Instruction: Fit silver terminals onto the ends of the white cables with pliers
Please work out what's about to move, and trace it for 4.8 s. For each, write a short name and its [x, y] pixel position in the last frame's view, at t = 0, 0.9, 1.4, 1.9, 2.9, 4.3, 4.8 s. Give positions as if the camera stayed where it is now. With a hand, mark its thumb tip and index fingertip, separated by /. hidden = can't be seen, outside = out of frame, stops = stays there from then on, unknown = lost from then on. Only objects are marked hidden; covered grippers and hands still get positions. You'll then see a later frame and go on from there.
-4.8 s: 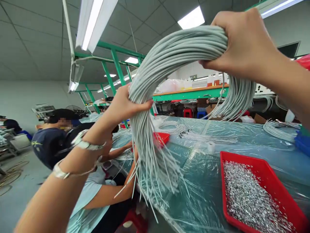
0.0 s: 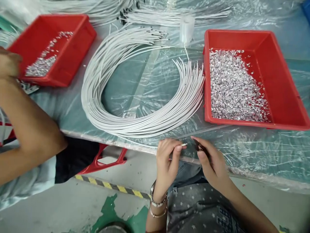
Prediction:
small dark pliers: [201, 149] [195, 151] [195, 153] [194, 153] [200, 149] [196, 150] [194, 149]
single white cable: [153, 146] [154, 146] [155, 146] [156, 145] stops
left hand: [181, 144]/[186, 150] [181, 148]/[187, 151] [184, 149]/[188, 152] [184, 150]/[190, 152] [179, 156]/[186, 147] [183, 151]/[186, 153] [185, 152]/[187, 154]
right hand: [197, 151]/[191, 139] [191, 153]/[185, 146] [188, 154]/[185, 147] [190, 156]/[185, 147] [194, 152]/[189, 147] [187, 153]/[186, 147] [186, 153]/[185, 148]

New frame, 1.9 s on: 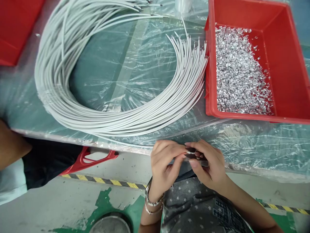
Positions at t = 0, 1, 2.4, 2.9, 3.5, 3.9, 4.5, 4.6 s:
small dark pliers: [196, 155] [204, 149] [197, 150] [195, 150] [197, 153] [226, 157] [210, 165] [210, 165]
left hand: [184, 151]/[190, 153] [178, 160]/[187, 149] [182, 152]/[185, 154] [185, 153]/[187, 155] [184, 156]/[187, 156] [184, 154]/[184, 160] [187, 157]/[186, 165] [188, 157]/[187, 165]
right hand: [192, 160]/[185, 148] [197, 153]/[190, 147] [188, 154]/[186, 147] [186, 154]/[185, 148] [187, 158]/[184, 153] [202, 160]/[202, 149] [200, 157]/[193, 160] [201, 158]/[194, 160]

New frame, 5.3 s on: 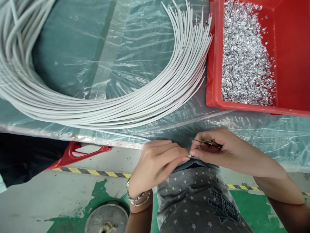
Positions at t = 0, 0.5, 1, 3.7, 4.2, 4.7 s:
small dark pliers: [209, 144] [206, 145] [207, 150] hidden hidden [295, 124]
single white cable: [145, 139] [146, 139] [149, 139] [88, 155] [118, 160] [133, 164]
left hand: [189, 156]/[190, 160] [188, 158]/[190, 161] [186, 159]/[189, 160] [134, 144]/[139, 139] [108, 135]/[104, 129] [146, 146]/[125, 146]
right hand: [190, 154]/[195, 158] [187, 159]/[194, 159] [185, 160]/[193, 164] unknown

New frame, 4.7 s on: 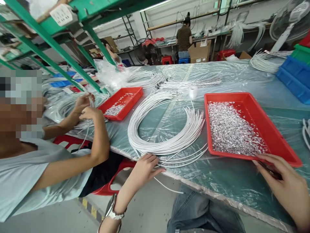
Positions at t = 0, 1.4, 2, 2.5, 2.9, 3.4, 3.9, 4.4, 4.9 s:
small dark pliers: [270, 170] [225, 184] [234, 187] [234, 189] [227, 187] [228, 188] [227, 188] [227, 189] [232, 196]
single white cable: [162, 166] [165, 184] [178, 184] [184, 181] [184, 179] [185, 178] stops
left hand: [166, 169]/[156, 169] [196, 191]/[199, 194] [210, 177]/[212, 186] [214, 179]/[218, 186] [214, 180]/[216, 187] [215, 182]/[217, 187] [216, 184]/[219, 187] stops
right hand: [255, 164]/[256, 158] [215, 170]/[204, 168] [219, 175]/[217, 181] [227, 188]/[222, 178] [221, 186]/[216, 177] [221, 188]/[217, 178] [221, 189]/[216, 179] [219, 189]/[215, 179] [227, 196]/[221, 185]

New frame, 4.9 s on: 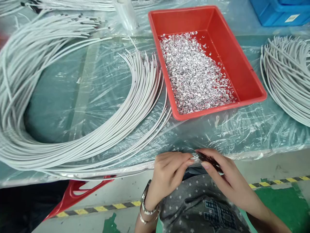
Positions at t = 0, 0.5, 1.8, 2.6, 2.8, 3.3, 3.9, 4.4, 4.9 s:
small dark pliers: [208, 160] [223, 165] [214, 160] [214, 162] [216, 163] [216, 169] [217, 172] [218, 171] [220, 172]
left hand: [190, 159]/[194, 161] [195, 162]/[196, 164] [198, 171]/[198, 171] [197, 172]/[196, 174] [196, 169]/[195, 170] [191, 162]/[193, 164] [190, 161]/[194, 163] [191, 159]/[195, 161] [192, 158]/[196, 158]
right hand: [202, 161]/[195, 153] [203, 161]/[200, 159] [199, 163]/[207, 170] [197, 164]/[204, 174] [200, 161]/[199, 164] [198, 160]/[197, 162] [203, 161]/[201, 164] stops

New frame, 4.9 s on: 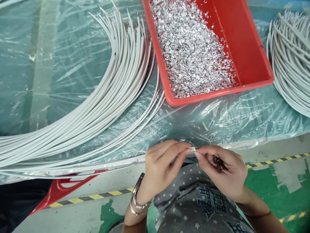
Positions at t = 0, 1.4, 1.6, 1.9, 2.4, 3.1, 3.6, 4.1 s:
small dark pliers: [218, 164] hidden hidden hidden [251, 111] [221, 152] [186, 159] [117, 160]
single white cable: [139, 163] [125, 172] [127, 169] [76, 179] [100, 178] stops
single white cable: hidden hidden hidden hidden [134, 160] [129, 171] [104, 186] [19, 209]
left hand: [187, 149]/[192, 149] [150, 157]/[149, 157] [151, 155]/[150, 155] [91, 180]/[91, 173] [138, 164]/[131, 162] [174, 146]/[180, 145] [153, 157]/[160, 155] [54, 152]/[88, 162]

